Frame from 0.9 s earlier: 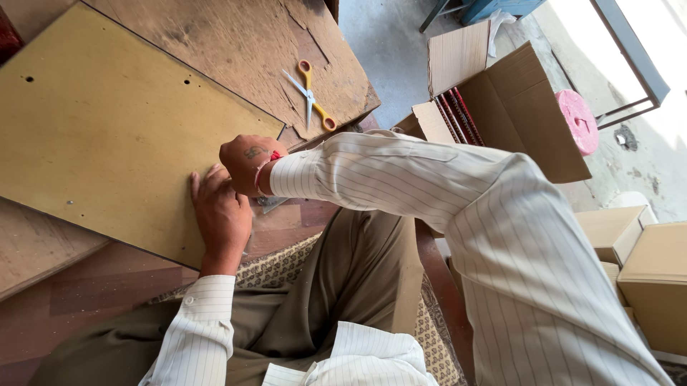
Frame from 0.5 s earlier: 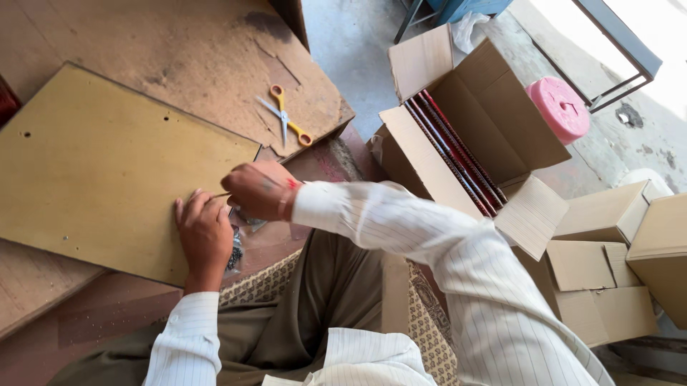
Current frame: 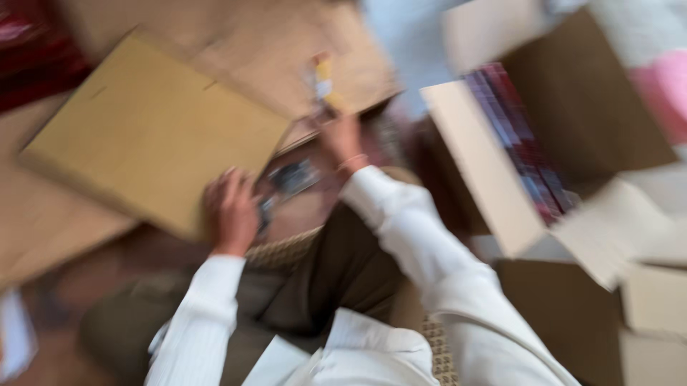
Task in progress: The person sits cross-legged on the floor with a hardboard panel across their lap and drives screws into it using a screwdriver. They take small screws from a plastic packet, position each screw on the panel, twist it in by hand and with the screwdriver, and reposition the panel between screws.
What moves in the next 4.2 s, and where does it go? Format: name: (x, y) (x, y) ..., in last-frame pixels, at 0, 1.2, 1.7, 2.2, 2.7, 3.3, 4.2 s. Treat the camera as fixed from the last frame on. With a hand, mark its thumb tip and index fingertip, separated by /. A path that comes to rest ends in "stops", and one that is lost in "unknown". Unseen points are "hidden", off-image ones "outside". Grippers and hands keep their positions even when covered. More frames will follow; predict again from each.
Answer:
tan hardboard panel: (161, 134) (205, 147) (194, 165) (190, 139) (224, 152) (221, 138) (216, 131)
small screwdriver: hidden (306, 130) (261, 230) (203, 222) hidden hidden (225, 190)
left hand: (257, 197)/(251, 176) (165, 231)/(141, 216) (72, 222)/(61, 215) (127, 200)/(103, 192) (151, 200)/(125, 190) (163, 198)/(135, 190) (204, 210)/(200, 203)
right hand: (305, 113)/(316, 96) (302, 143)/(303, 144) (256, 245)/(256, 243) (210, 240)/(206, 235) (242, 231)/(240, 230) (254, 224)/(252, 224) (218, 197)/(218, 202)

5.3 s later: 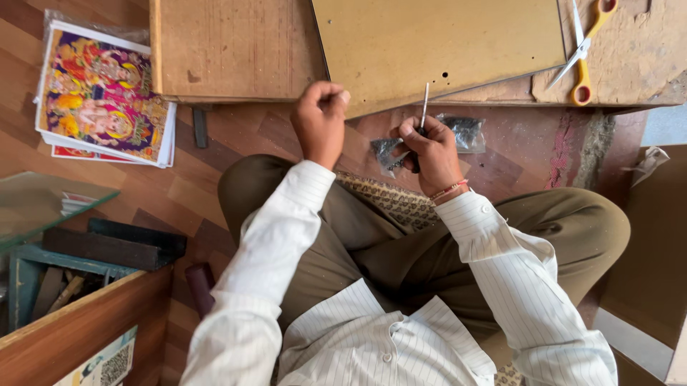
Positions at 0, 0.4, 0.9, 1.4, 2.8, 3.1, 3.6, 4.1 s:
tan hardboard panel: (440, 45) (439, 78) (440, 63) (440, 60) (435, 55) stops
small screwdriver: (423, 116) (387, 134) hidden hidden (373, 107) (359, 109) (368, 102) (361, 111)
left hand: (347, 92)/(343, 88) (363, 96)/(329, 87) (357, 95)/(331, 86) (351, 98)/(337, 89) (344, 102)/(331, 95) stops
right hand: (405, 127)/(405, 130) (379, 147)/(379, 144) (352, 165)/(357, 164) (356, 165)/(362, 166) (380, 112)/(375, 104) (371, 113)/(368, 115) (378, 109)/(376, 104) (374, 121)/(370, 118)

